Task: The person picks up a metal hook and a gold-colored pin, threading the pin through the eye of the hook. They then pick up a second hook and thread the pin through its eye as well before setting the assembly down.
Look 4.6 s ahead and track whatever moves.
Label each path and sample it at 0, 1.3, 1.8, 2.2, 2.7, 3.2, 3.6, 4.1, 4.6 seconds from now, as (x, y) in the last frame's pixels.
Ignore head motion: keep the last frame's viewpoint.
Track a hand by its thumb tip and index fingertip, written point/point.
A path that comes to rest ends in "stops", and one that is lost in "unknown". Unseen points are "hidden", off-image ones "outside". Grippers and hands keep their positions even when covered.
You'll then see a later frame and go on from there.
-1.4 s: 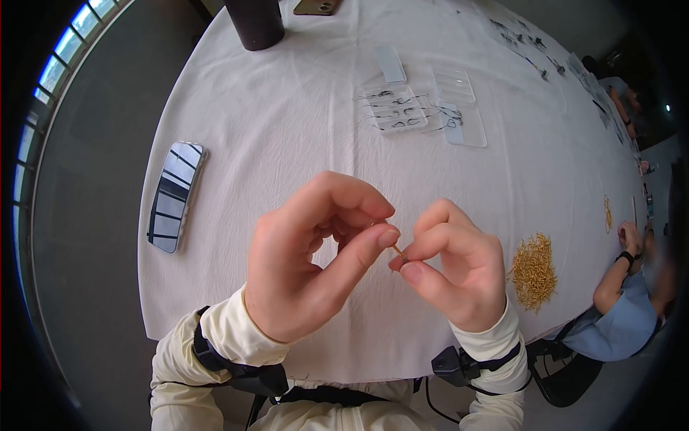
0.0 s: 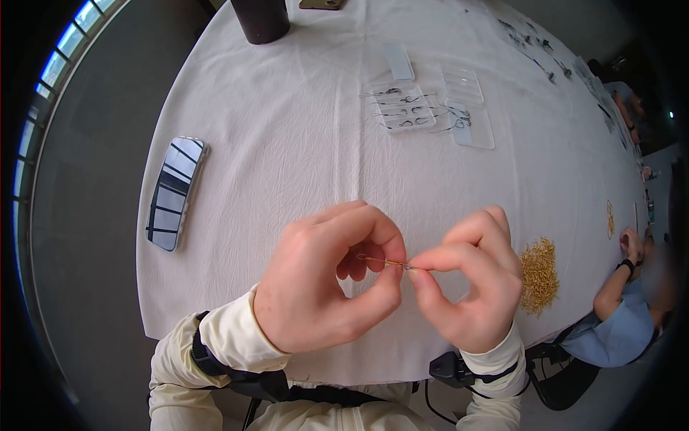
fishing hook with gold pin attached: (396, 264) (433, 268) (430, 268) (424, 267) (398, 242) (593, 232) (594, 252) (595, 270) (595, 270)
left hand: (384, 273)/(386, 263) (412, 299)/(427, 252) (416, 279)/(416, 263) (408, 277)/(398, 270) (389, 252)/(393, 245) (399, 249)/(397, 233) (388, 241)/(393, 236) (391, 245)/(393, 239) (394, 248)/(396, 242)
right hand: (420, 270)/(424, 264) (446, 272)/(457, 267) (441, 276)/(450, 269) (443, 273)/(452, 270) (439, 261)/(437, 234) (605, 254)/(603, 251) (587, 254)/(589, 253) (546, 260)/(552, 249) (557, 251)/(561, 251)

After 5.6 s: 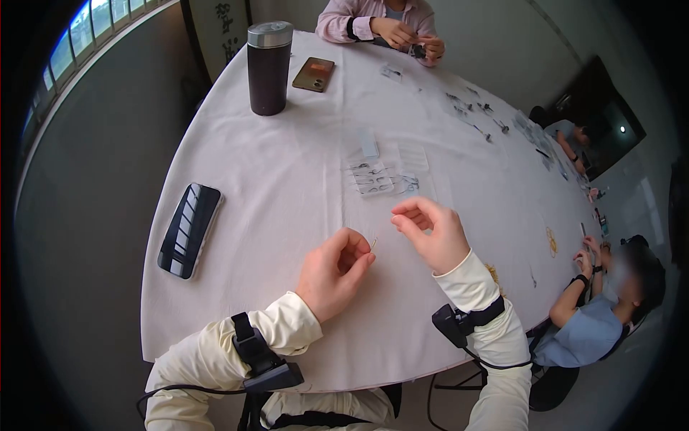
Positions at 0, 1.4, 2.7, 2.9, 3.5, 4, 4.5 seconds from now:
gold pin: (374, 245) (377, 245) (376, 256) (374, 260) (379, 263) (378, 252) (378, 252)
dark metal fishing hook: hidden (388, 251) (378, 258) (377, 259) (384, 267) stops
left hand: (368, 258)/(362, 255) (372, 255)/(374, 248) (369, 259)/(368, 256) (365, 261)/(365, 259) (371, 264)/(368, 259) (372, 252)/(372, 255) (372, 251)/(372, 254)
right hand: (395, 223)/(397, 216) (394, 254)/(399, 250) (383, 259)/(386, 253) (380, 261)/(382, 255) (384, 257)/(385, 255) (383, 258)/(383, 255) (389, 252)/(381, 248)

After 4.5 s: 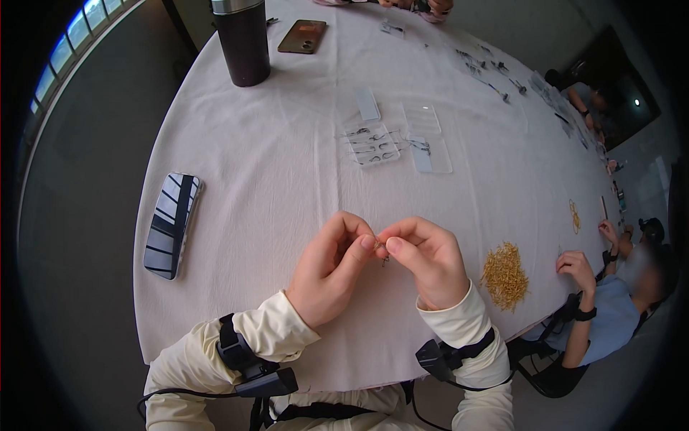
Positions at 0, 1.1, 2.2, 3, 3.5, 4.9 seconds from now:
dark metal fishing hook: (384, 260) (387, 254) (386, 245) (382, 236) (385, 242) (387, 257)
left hand: (370, 241)/(371, 244) (375, 247)/(373, 245) (379, 256)/(371, 253) (373, 247)/(364, 246) (376, 252)/(369, 248) (370, 244)/(367, 239)
right hand: (390, 242)/(381, 236) (395, 244)/(398, 218) (392, 239)/(401, 215) (404, 262)/(399, 250) (402, 263)/(399, 257) (392, 260)/(390, 255)

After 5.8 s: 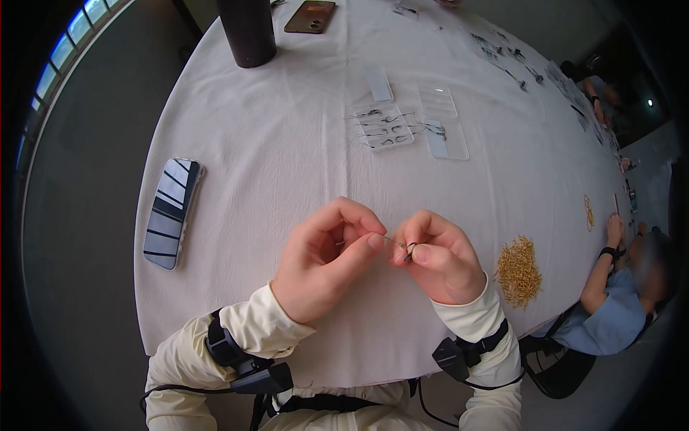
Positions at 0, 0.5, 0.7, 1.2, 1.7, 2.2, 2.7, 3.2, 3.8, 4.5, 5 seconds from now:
gold pin: (393, 241) (390, 243) (394, 242) (398, 252) (402, 261) (409, 252) (397, 266) (383, 233) (393, 242) (389, 241) (390, 265)
dark metal fishing hook: (410, 250) (415, 253) (415, 255) (419, 256) (419, 255) (423, 244) (414, 254) (404, 242) (404, 237) (401, 239) (391, 258)
left hand: (378, 242)/(377, 233) (366, 247)/(366, 232) (374, 248)/(378, 232) (383, 254)/(380, 248) (380, 263)/(382, 259) (390, 252)/(388, 267) (378, 261)/(384, 268) (375, 228)/(381, 240) (388, 243)/(394, 245) (381, 232)/(386, 237) (378, 228)/(381, 233)
right hand: (416, 253)/(410, 246) (421, 254)/(412, 250) (421, 257)/(413, 252) (424, 258)/(418, 254) (430, 255)/(419, 252) (432, 247)/(423, 243) (419, 254)/(413, 252) (412, 244)/(407, 239) (412, 241)/(408, 231) (406, 241)/(405, 234) (399, 258)/(395, 249)

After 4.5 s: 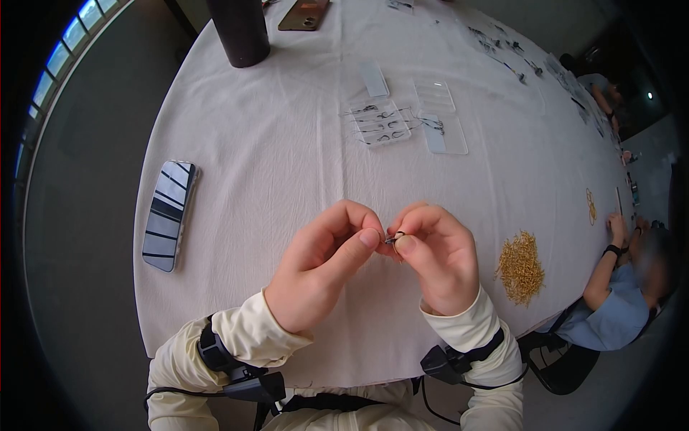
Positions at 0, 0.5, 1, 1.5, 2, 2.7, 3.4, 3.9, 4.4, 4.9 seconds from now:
gold pin: (383, 239) (386, 264) (386, 238) (384, 233) (382, 245) (385, 248) (383, 240) (386, 238) (393, 253) (383, 255)
dark metal fishing hook: (396, 237) (387, 256) (391, 254) (384, 259) (389, 259) (395, 271) (397, 235) (392, 240) (393, 242) (384, 246)
left hand: (375, 230)/(380, 235) (371, 226)/(376, 231) (377, 229)/(383, 230) (375, 233)/(379, 238) (363, 242)/(372, 246) (375, 245)/(389, 251) (370, 236)/(377, 242) (371, 236)/(381, 241) (377, 260)/(381, 251) (374, 265)/(370, 258)
right hand: (402, 239)/(400, 232) (395, 256)/(391, 248) (399, 256)/(397, 247) (392, 263)/(392, 252) (395, 262)/(395, 254) (400, 271)/(401, 263) (403, 240)/(400, 235) (400, 244)/(402, 236) (403, 246)/(408, 239) (399, 254)/(398, 243)

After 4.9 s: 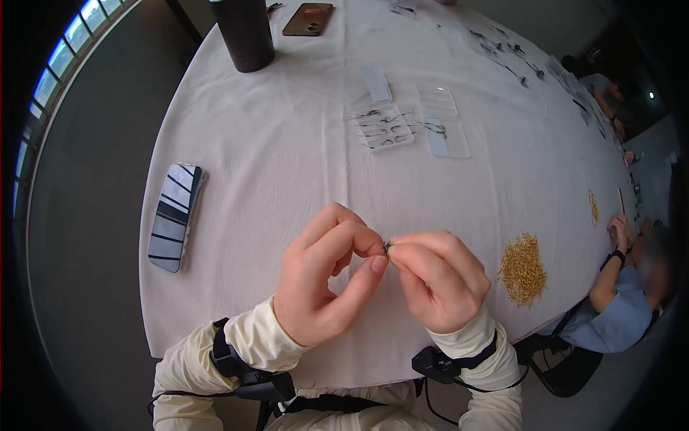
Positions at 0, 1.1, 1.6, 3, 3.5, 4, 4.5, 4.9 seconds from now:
gold pin: (385, 255) (375, 250) (369, 247) (382, 278) (380, 274) (390, 281) (367, 269) (370, 254)
dark metal fishing hook: (386, 247) (379, 241) (373, 254) (384, 286) (386, 291) (394, 279) (389, 259) (377, 247)
left hand: (376, 265)/(372, 259) (366, 252)/(363, 254) (359, 244)/(360, 253) (373, 280)/(372, 284) (383, 283)/(377, 291) (384, 274)/(381, 287) (368, 248)/(371, 261) (354, 235)/(356, 251)
right hand: (401, 255)/(400, 244) (391, 274)/(385, 264) (417, 234)/(410, 226) (399, 282)/(404, 276) (397, 282)/(398, 274) (405, 276)/(409, 270) (402, 256)/(400, 252) (396, 257)/(395, 242)

